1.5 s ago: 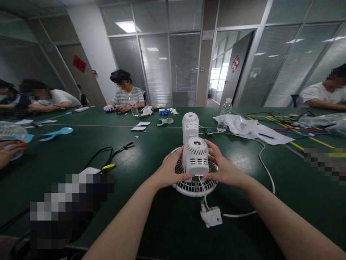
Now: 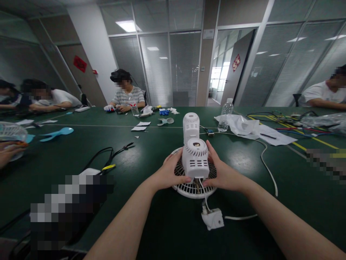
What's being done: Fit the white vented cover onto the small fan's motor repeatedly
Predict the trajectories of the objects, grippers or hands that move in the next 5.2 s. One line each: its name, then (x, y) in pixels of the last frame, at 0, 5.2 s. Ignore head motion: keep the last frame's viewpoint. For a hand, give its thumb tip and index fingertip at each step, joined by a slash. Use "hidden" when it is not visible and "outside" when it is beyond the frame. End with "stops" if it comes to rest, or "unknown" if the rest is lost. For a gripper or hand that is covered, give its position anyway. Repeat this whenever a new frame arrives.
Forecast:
white vented motor cover: (196, 157) (254, 141)
left hand: (191, 180)/(184, 148) (175, 163)/(176, 154)

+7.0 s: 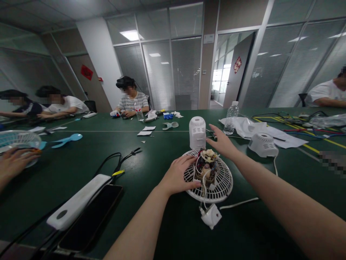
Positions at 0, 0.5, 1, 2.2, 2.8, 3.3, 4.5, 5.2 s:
small fan with motor and white grille: (207, 173) (207, 173) (207, 174) (207, 184) (204, 186) (208, 186) stops
white vented motor cover: (198, 129) (197, 128) hidden (210, 159) stops
left hand: (202, 186)/(198, 158) (203, 186)/(198, 159) (204, 186)/(198, 160) (203, 185)/(198, 160) (201, 182)/(192, 153) (204, 184)/(194, 150) stops
right hand: (207, 138)/(209, 124) (196, 135)/(198, 119) unknown

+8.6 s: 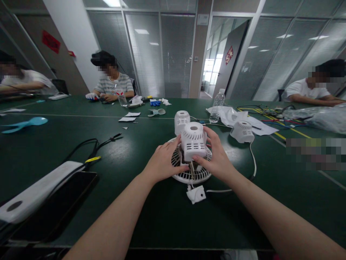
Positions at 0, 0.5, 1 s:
white vented motor cover: (194, 141) (192, 142) (189, 147)
right hand: (193, 157)/(202, 128) (192, 158)/(202, 127) (192, 163)/(196, 136)

